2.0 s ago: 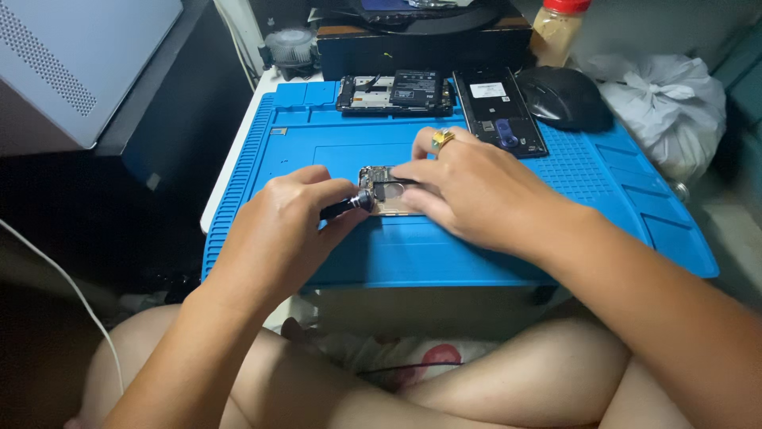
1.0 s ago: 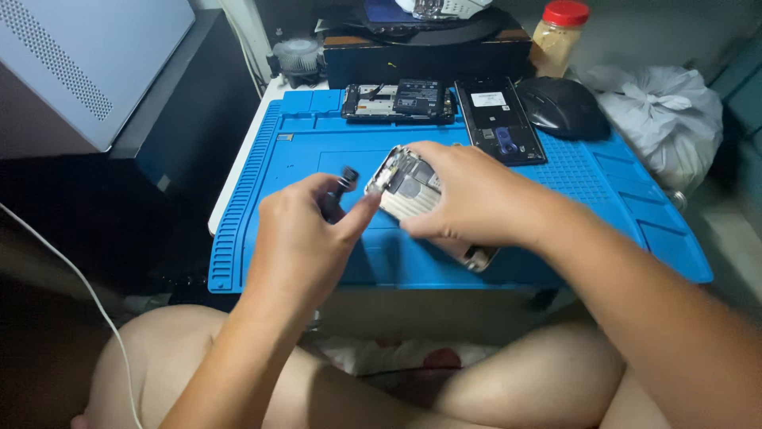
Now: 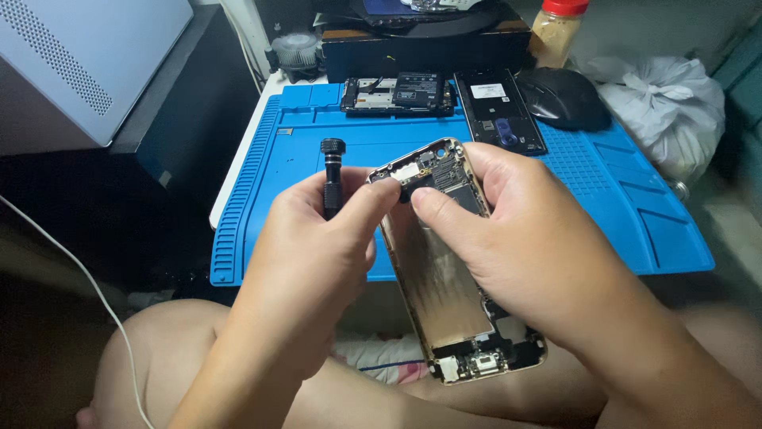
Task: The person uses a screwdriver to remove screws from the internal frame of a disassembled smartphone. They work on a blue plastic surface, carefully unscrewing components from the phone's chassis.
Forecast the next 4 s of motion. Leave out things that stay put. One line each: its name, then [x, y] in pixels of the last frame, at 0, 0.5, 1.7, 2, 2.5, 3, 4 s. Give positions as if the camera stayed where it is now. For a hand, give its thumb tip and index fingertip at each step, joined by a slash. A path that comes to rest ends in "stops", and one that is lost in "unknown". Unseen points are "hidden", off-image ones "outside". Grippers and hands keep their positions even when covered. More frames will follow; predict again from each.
opened gold smartphone chassis: [456, 262] [449, 243] [413, 170] [405, 176] [400, 185] stops
black precision screwdriver: [332, 193] [339, 180] [210, 127] [212, 137] [219, 128] [348, 137] [350, 139]
left hand: [390, 177]/[384, 195] [388, 169]/[384, 190] [210, 112]/[249, 134] [203, 110]/[220, 127] [203, 102]/[220, 113] [343, 126]/[344, 123] [351, 129]/[350, 123]
right hand: [419, 190]/[406, 209] [419, 182]/[425, 197] [406, 205]/[399, 130] [400, 210]/[385, 149] [394, 215]/[374, 154] [402, 169]/[410, 156] [405, 167]/[411, 164]

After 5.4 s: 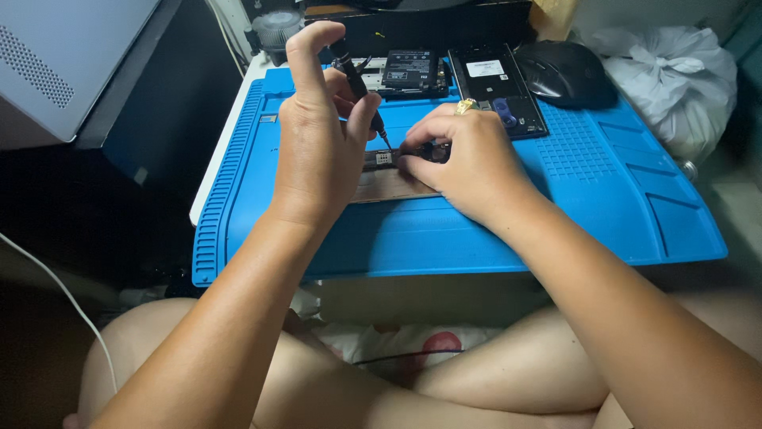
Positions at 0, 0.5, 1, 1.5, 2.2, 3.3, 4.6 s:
black precision screwdriver: [362, 95] [377, 92] [392, 91] [392, 90] [395, 91] [366, 91] [310, 99]
left hand: [369, 103]/[341, 37] [384, 102]/[371, 31] [401, 87]/[402, 29] [391, 71]/[401, 26] [410, 73]/[407, 27] [370, 81]/[348, 25] [333, 100]/[322, 87]

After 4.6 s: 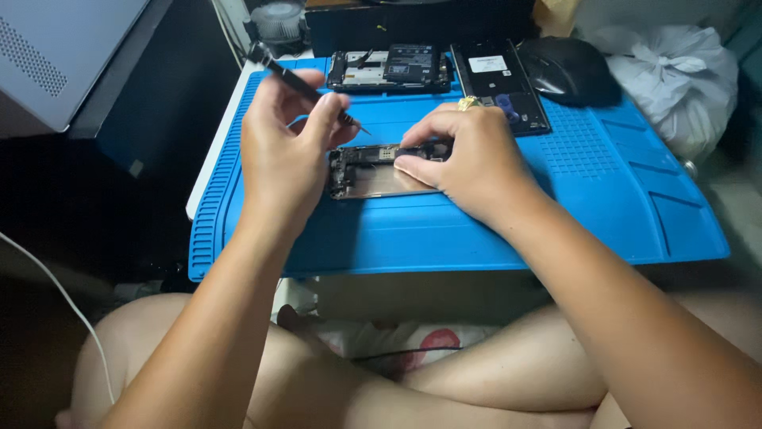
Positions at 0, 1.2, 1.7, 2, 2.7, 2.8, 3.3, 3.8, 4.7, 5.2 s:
black precision screwdriver: [310, 93] [302, 104] [300, 103] [296, 104] [273, 104] [276, 104] [310, 107] [319, 110] [331, 96] [350, 93]
left hand: [334, 94]/[322, 81] [314, 99]/[297, 86] [313, 99]/[298, 85] [303, 98]/[293, 85] [275, 95]/[266, 90] [278, 94]/[270, 88] [313, 102]/[304, 87] [325, 105]/[316, 92] [342, 98]/[279, 30] [361, 105]/[319, 29]
right hand: [397, 161]/[403, 148] [392, 160]/[392, 151] [399, 164]/[399, 155] [390, 177]/[381, 161] [390, 197]/[394, 153] [391, 196]/[397, 152] [373, 153]/[380, 143] [377, 149]/[384, 145] [393, 154]/[396, 151] [394, 154]/[398, 154]

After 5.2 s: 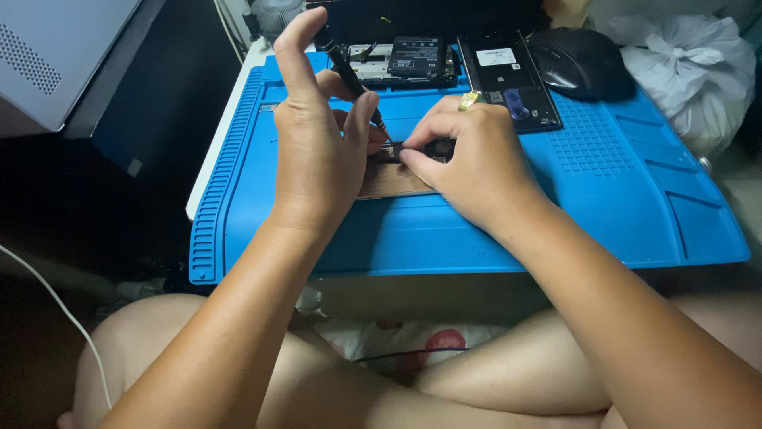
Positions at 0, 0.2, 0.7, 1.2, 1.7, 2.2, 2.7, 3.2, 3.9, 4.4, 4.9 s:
opened gold smartphone chassis: [399, 170] [400, 170] [397, 172] [398, 171] [402, 171] [402, 171] [403, 171] [404, 171] [412, 168] stops
black precision screwdriver: [356, 88] [363, 88] [390, 79] [386, 78] [387, 76] [377, 77] [392, 77] [399, 76] [383, 101] [402, 106] [387, 110]
left hand: [367, 100]/[323, 20] [375, 102]/[335, 17] [388, 82]/[394, 7] [395, 64]/[392, 12] [397, 60]/[391, 12] [387, 69]/[371, 9] [406, 72]/[395, 13] [394, 70]/[411, 9] [391, 98]/[357, 42] [409, 111]/[391, 54] [393, 113]/[360, 56]
right hand: [401, 152]/[405, 152] [405, 152]/[407, 154] [407, 153]/[411, 134] [429, 164]/[427, 164] [440, 166]/[446, 149] [430, 196]/[437, 129] [430, 193]/[439, 130] [429, 192]/[443, 131] [430, 194]/[442, 129] [431, 195]/[441, 129] [428, 190]/[433, 163]

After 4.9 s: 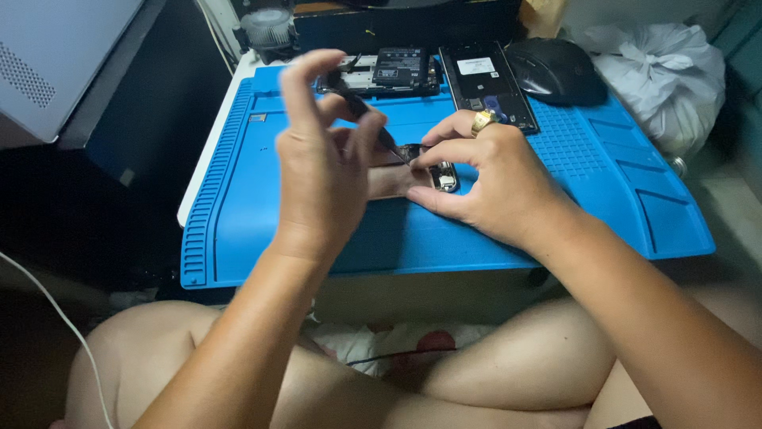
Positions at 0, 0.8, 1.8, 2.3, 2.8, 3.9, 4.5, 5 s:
black precision screwdriver: [367, 117] [330, 101] [354, 95] [369, 81] [372, 83] [359, 94] [218, 61] [243, 98]
left hand: [373, 120]/[339, 66] [340, 96]/[299, 53] [358, 101]/[339, 36] [363, 76]/[372, 19] [376, 71]/[379, 25] [366, 85]/[355, 28] [238, 66]/[222, 54] [254, 117]/[240, 123]
right hand: [410, 192]/[414, 167] [411, 194]/[385, 161] [413, 190]/[386, 169] [409, 190]/[384, 170] [409, 194]/[383, 167] [409, 195]/[409, 177] [411, 194]/[407, 182] [411, 197]/[408, 155]

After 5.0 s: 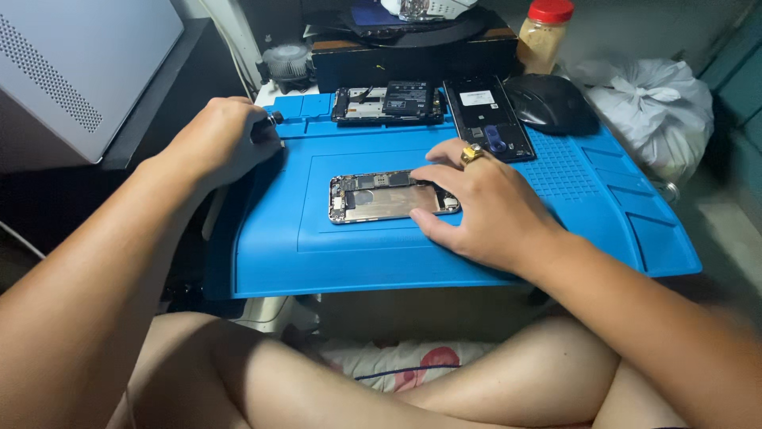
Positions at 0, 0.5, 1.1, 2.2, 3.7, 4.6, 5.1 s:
black precision screwdriver: [263, 125] [264, 126] [339, 114] [342, 132] [209, 139] [328, 145] [332, 146]
small metal bracket plate: hidden hidden [374, 136] [382, 162] hidden hidden hidden
left hand: [272, 141]/[260, 147] [283, 154]/[257, 147] [377, 136]/[382, 113] [382, 155]/[374, 162] [222, 125]/[215, 120] [331, 136]/[320, 131] [336, 137]/[325, 129]
right hand: [417, 216]/[414, 178] [401, 217]/[409, 165] [389, 224]/[400, 164] [388, 222]/[401, 159] [385, 218]/[393, 177] [377, 181]/[382, 157] [383, 179]/[387, 165]

